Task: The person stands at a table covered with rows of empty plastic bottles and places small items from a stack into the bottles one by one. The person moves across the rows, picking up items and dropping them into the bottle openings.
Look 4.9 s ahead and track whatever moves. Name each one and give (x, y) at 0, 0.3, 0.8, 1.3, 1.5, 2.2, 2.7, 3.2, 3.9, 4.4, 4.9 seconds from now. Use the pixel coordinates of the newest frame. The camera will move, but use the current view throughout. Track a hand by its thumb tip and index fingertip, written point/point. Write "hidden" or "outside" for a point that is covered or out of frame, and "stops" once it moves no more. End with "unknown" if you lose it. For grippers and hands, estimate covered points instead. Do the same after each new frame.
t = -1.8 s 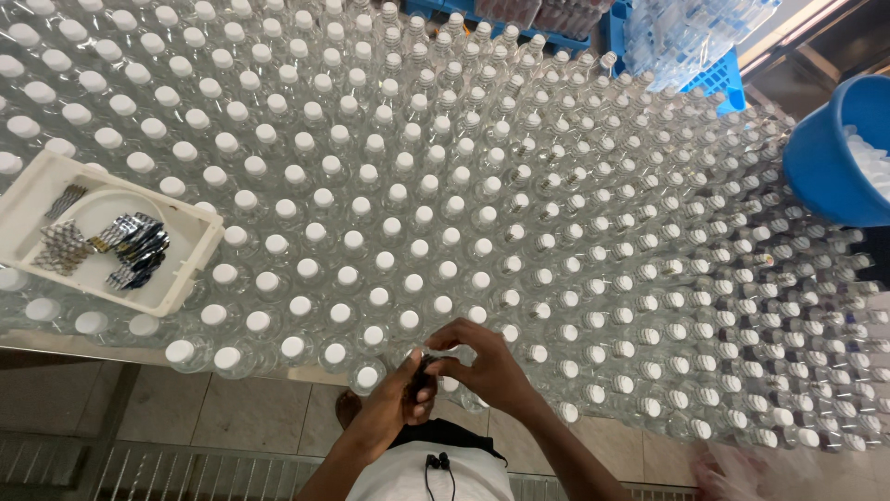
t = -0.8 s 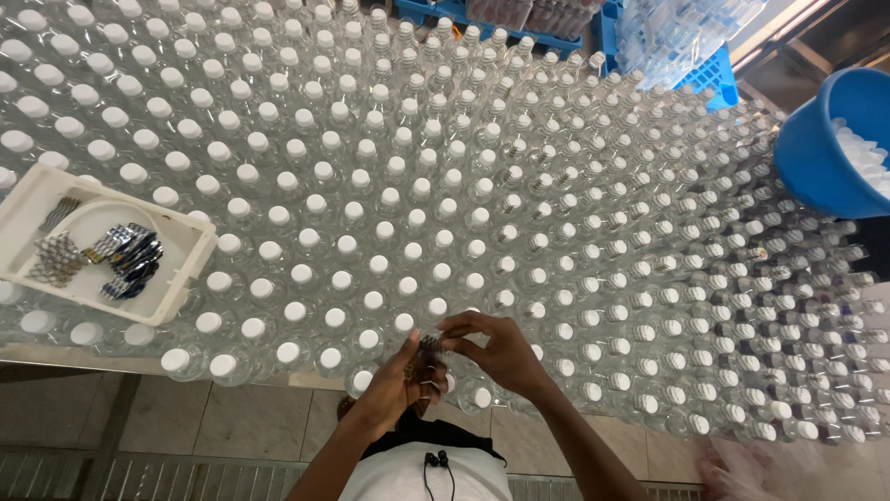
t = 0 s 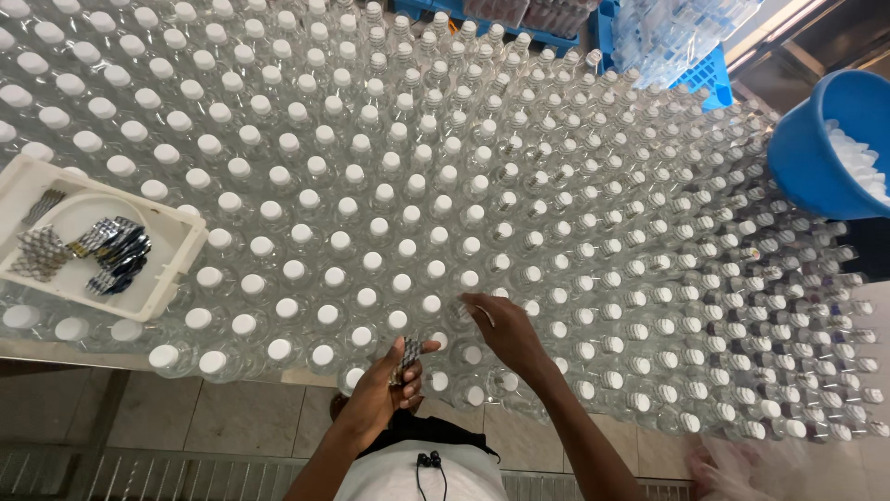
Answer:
stack of patterned plastic cap seals: (409, 359) (412, 359) (412, 360) (433, 367) (433, 355) (402, 354) (411, 355) (442, 353) (431, 336) (391, 328) (365, 323)
clear plastic cap seal: hidden hidden hidden (443, 349) (448, 333) (468, 274) (471, 277) (477, 275) (477, 275) hidden hidden
clear plastic cap seal: hidden hidden hidden hidden hidden hidden hidden hidden (469, 230) (471, 242) (432, 265)
left hand: (398, 337)/(438, 345) (403, 340)/(441, 349) (404, 340)/(443, 348) (435, 342)/(445, 364) (425, 335)/(462, 345) (395, 336)/(432, 339) (402, 334)/(441, 340) (439, 324)/(458, 340) (423, 316)/(460, 320) (383, 310)/(423, 318) (359, 299)/(402, 314)
right hand: (470, 313)/(461, 297) (464, 326)/(465, 321) (464, 327)/(463, 304) (446, 350)/(448, 337) (456, 328)/(455, 315) (475, 277)/(466, 269) (470, 294)/(473, 279) (445, 335)/(449, 317) (471, 229)/(465, 218) (471, 254)/(476, 246) (448, 260)/(450, 233)

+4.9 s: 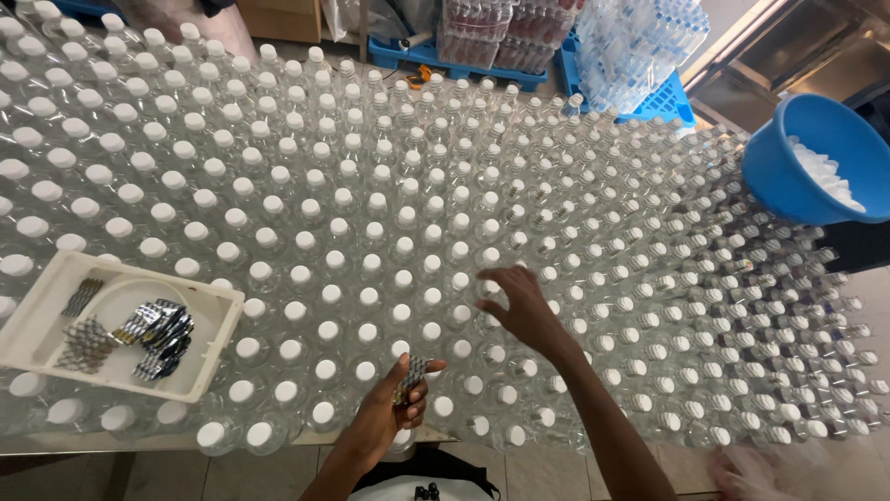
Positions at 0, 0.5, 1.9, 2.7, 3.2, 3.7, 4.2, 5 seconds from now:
stack of patterned plastic cap seals: (412, 379) (429, 385) (452, 320) (442, 344) (445, 344) (441, 348) (430, 356) (422, 363)
clear plastic cap seal: hidden (438, 366) (457, 300) (485, 245) (494, 251) (486, 251) (487, 254) (492, 249)
left hand: (405, 356)/(443, 365) (428, 362)/(441, 387) (445, 294)/(468, 316) (435, 322)/(468, 324) (437, 323)/(470, 326) (433, 327)/(465, 331) (422, 335)/(457, 338) (413, 341)/(448, 343)
right hand: (477, 307)/(476, 281) (437, 366)/(436, 349) (466, 301)/(458, 291) (492, 242)/(485, 234) (494, 262)/(491, 238) (494, 264)/(492, 255) (503, 263)/(481, 252) (498, 257)/(484, 246)

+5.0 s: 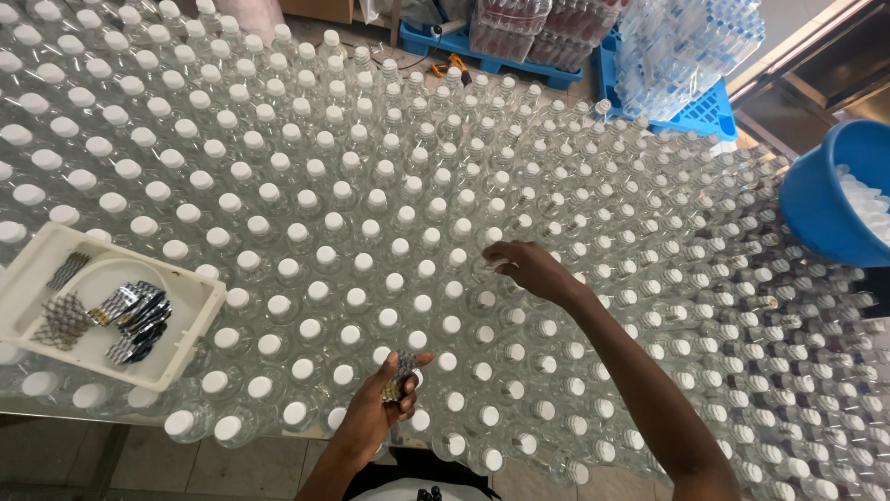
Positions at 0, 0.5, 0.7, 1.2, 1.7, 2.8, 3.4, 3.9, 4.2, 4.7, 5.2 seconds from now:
stack of patterned plastic cap seals: (399, 377) (398, 376) (401, 378) (396, 376) (405, 373) (425, 376) (405, 373) stops
clear plastic cap seal: hidden hidden hidden hidden hidden (439, 350) (488, 216) (496, 222) (496, 227) (498, 234) (498, 234)
left hand: (392, 354)/(431, 358) (391, 354)/(430, 357) (394, 354)/(433, 359) (390, 355)/(428, 361) (397, 351)/(436, 356) (423, 347)/(450, 359) (399, 351)/(437, 355) stops
right hand: (498, 269)/(484, 256) (485, 272)/(484, 250) (484, 273)/(479, 258) (487, 280)/(478, 260) (495, 279)/(479, 258) (447, 350)/(442, 330) (491, 213)/(489, 204) (498, 226)/(498, 218) (501, 224)/(500, 222) (498, 238)/(501, 234) (497, 245)/(491, 224)

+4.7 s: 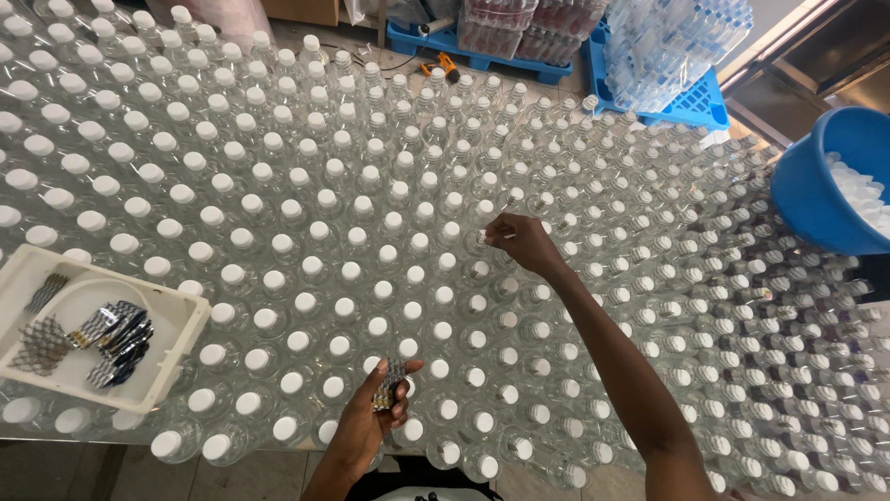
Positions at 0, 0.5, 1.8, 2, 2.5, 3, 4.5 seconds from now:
stack of patterned plastic cap seals: (389, 385) (391, 385) (417, 383) (419, 374) (390, 383) (385, 381) (411, 361)
clear plastic cap seal: hidden hidden (427, 358) (433, 343) (495, 163) (492, 177) hidden
left hand: (383, 363)/(419, 364) (385, 361)/(422, 364) (416, 355)/(431, 374) (414, 349)/(434, 365) (384, 358)/(420, 359) (381, 356)/(415, 357) (403, 336)/(445, 348)
right hand: (487, 241)/(489, 237) (486, 248)/(480, 227) (426, 362)/(422, 339) (435, 345)/(427, 331) (493, 162)/(490, 152) (489, 179)/(493, 176) (434, 327)/(423, 316)

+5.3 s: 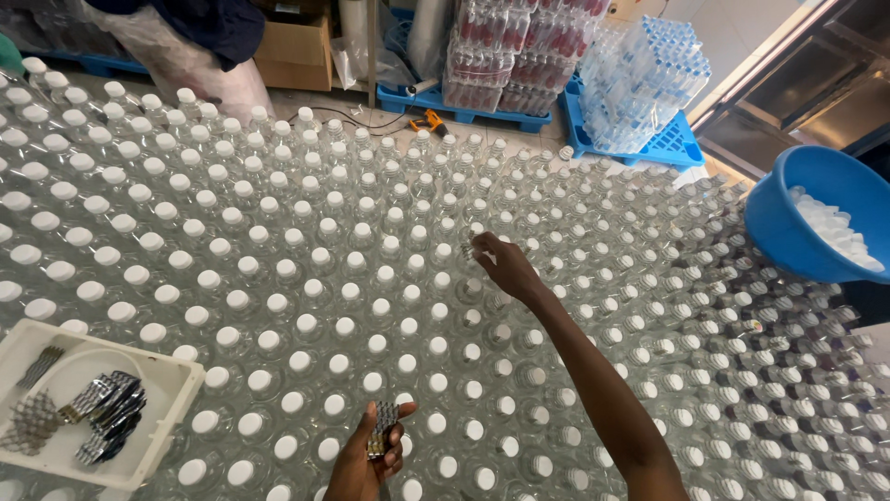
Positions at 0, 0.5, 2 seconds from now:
stack of patterned plastic cap seals: (381, 429) (383, 430) (365, 439)
left hand: (371, 403)/(413, 405) (373, 403)/(415, 408) (352, 414)/(399, 415)
right hand: (475, 256)/(474, 245) (471, 267)/(470, 241) (388, 382)/(373, 365)

